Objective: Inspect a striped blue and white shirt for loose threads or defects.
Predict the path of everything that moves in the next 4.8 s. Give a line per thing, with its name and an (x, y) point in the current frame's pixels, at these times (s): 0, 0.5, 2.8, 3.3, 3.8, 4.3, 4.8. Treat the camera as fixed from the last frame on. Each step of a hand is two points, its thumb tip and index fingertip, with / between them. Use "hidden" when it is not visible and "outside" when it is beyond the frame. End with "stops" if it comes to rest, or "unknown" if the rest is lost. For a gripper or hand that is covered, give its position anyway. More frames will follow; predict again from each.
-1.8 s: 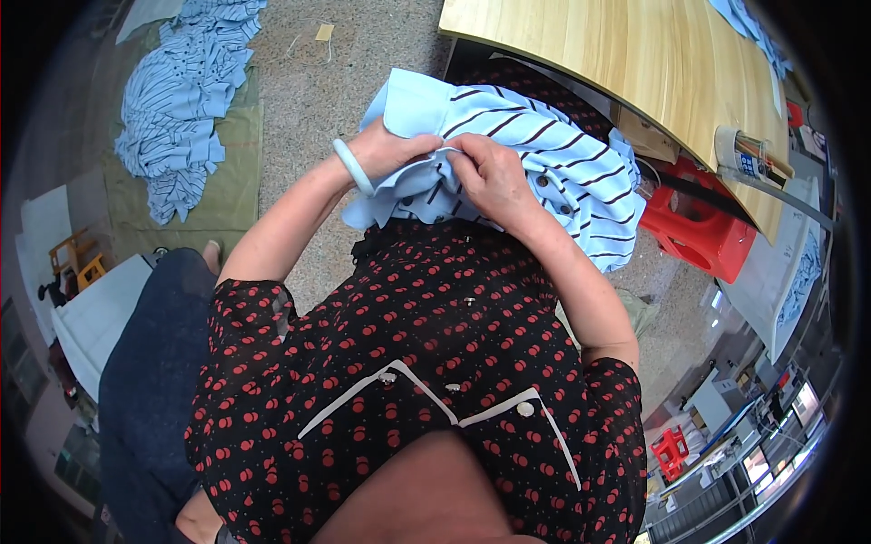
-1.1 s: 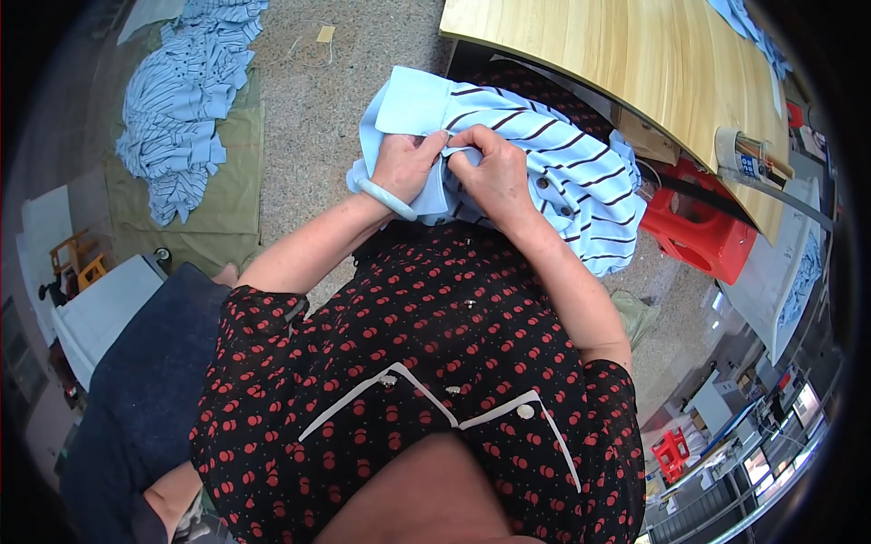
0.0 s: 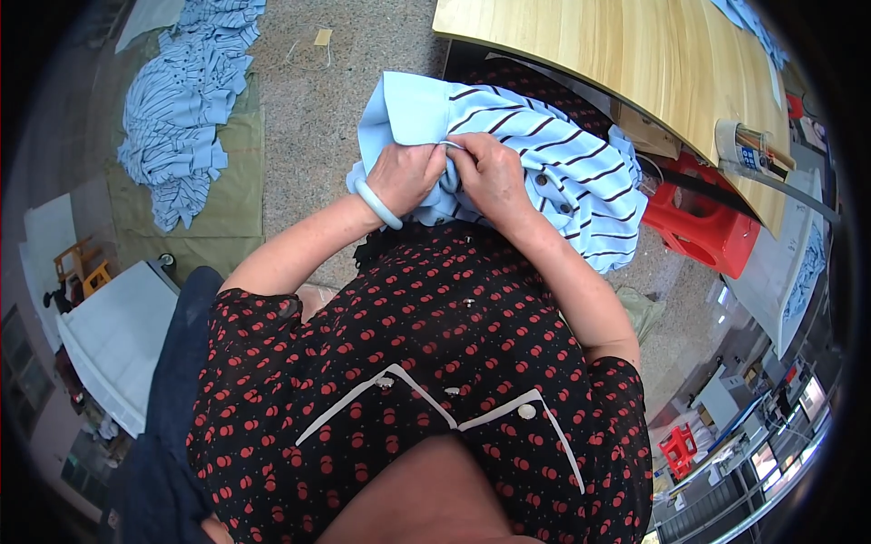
light blue striped shirt: (510, 152) (509, 153) (526, 173) (513, 166) stops
left hand: (442, 153)/(435, 154) (436, 147)/(428, 152) (400, 147)/(412, 156) (378, 187)/(382, 188) (451, 158)/(451, 145) (454, 156)/(449, 148) (463, 168)/(463, 154)
right hand: (455, 150)/(452, 140) (456, 146)/(451, 137) (643, 159)/(648, 158) (471, 168)/(468, 153) (493, 181)/(493, 167) (463, 190)/(468, 180) (467, 183)/(468, 177)

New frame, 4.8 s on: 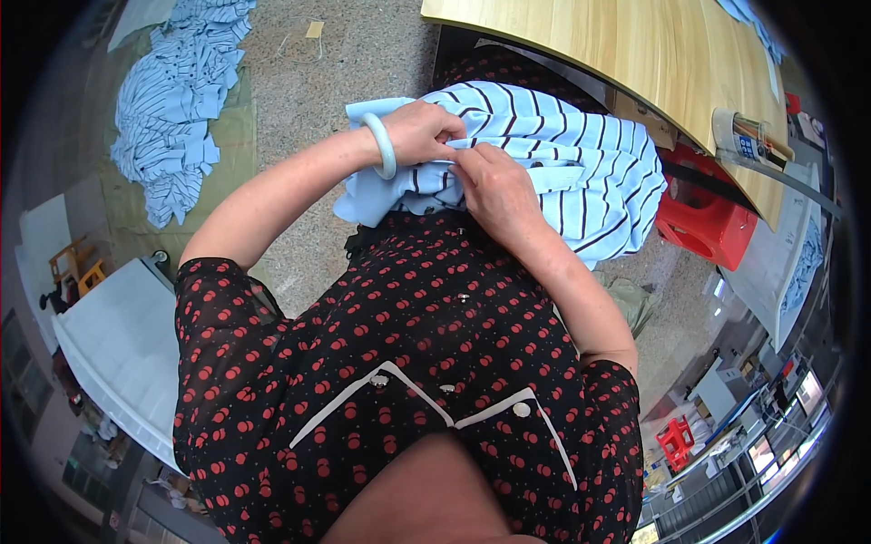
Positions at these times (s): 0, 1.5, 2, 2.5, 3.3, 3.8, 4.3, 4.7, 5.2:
left hand: (456, 156)/(456, 142) (455, 147)/(451, 137) (450, 143)/(448, 139) (448, 151)/(446, 148) (454, 151)/(450, 143) (493, 160)/(488, 144) (498, 145)/(487, 149) (497, 148)/(478, 150) (491, 155)/(481, 150)
right hand: (460, 171)/(461, 165) (473, 151)/(474, 143) (473, 153)/(471, 144) (476, 154)/(472, 143) (503, 184)/(504, 170) (505, 183)/(504, 174) (511, 167)/(510, 154) (515, 165)/(515, 150) (515, 159)/(515, 148)

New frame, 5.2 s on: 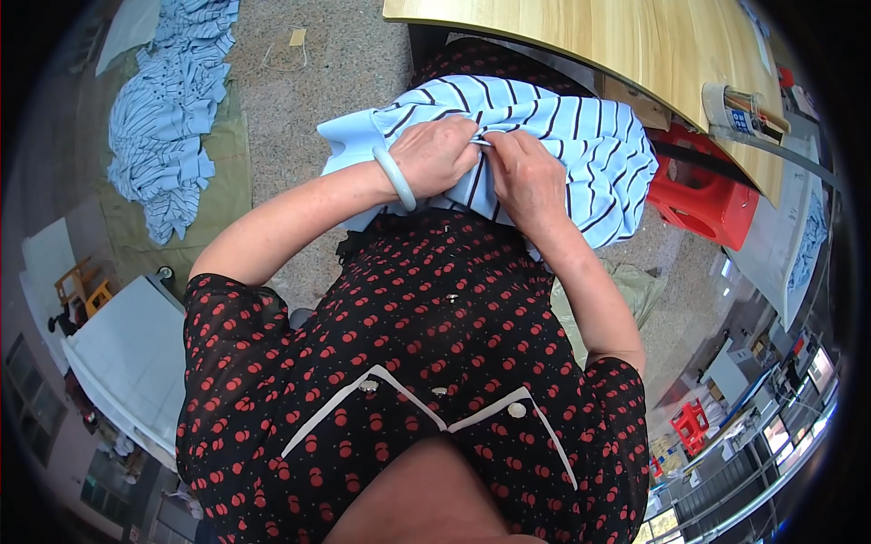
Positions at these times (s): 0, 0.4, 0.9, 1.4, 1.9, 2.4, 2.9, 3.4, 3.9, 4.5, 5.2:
left hand: (470, 148)/(461, 144) (466, 146)/(461, 143) (458, 151)/(450, 149) (458, 163)/(447, 162) (485, 148)/(473, 145) (489, 161)/(483, 145) (498, 149)/(485, 143) (501, 148)/(491, 154) (503, 151)/(487, 153) (490, 155)/(482, 150) (485, 157)/(479, 149)
right hand: (494, 151)/(494, 140) (492, 155)/(488, 143) (488, 155)/(489, 146) (473, 160)/(477, 155) (515, 182)/(515, 169) (504, 185)/(506, 176) (514, 173)/(507, 160) (520, 165)/(512, 155) (517, 165)/(515, 149) stops

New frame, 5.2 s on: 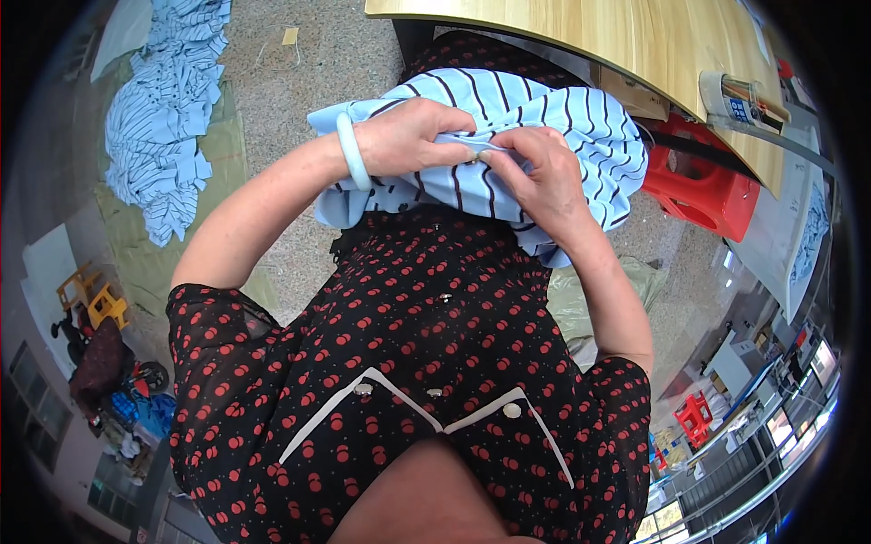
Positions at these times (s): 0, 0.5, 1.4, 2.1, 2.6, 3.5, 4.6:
left hand: (464, 153)/(459, 145) (468, 137)/(457, 136) (512, 142)/(499, 141) (506, 147)/(488, 144) (506, 148)/(486, 144) (493, 145)/(484, 142) (501, 163)/(507, 133)
right hand: (493, 155)/(499, 148) (511, 165)/(507, 153) (531, 162)/(525, 150) (528, 155)/(517, 140) (529, 154)/(515, 137) (525, 147)/(518, 135) (525, 160)/(527, 150)

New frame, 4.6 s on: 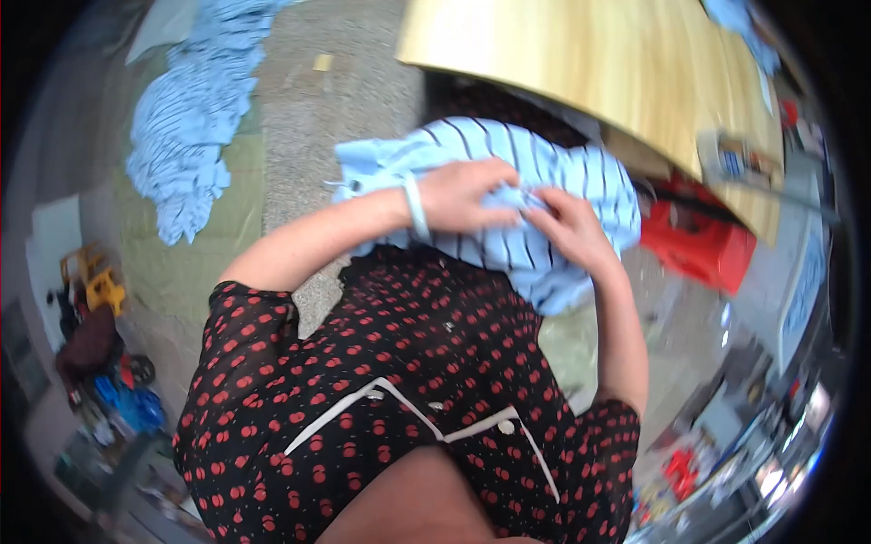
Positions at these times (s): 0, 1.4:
light blue striped shirt: (490, 193) (136, 145)
left hand: (509, 214)/(517, 187) (328, 147)/(325, 126)
right hand: (531, 213)/(533, 204) (563, 220)/(573, 191)

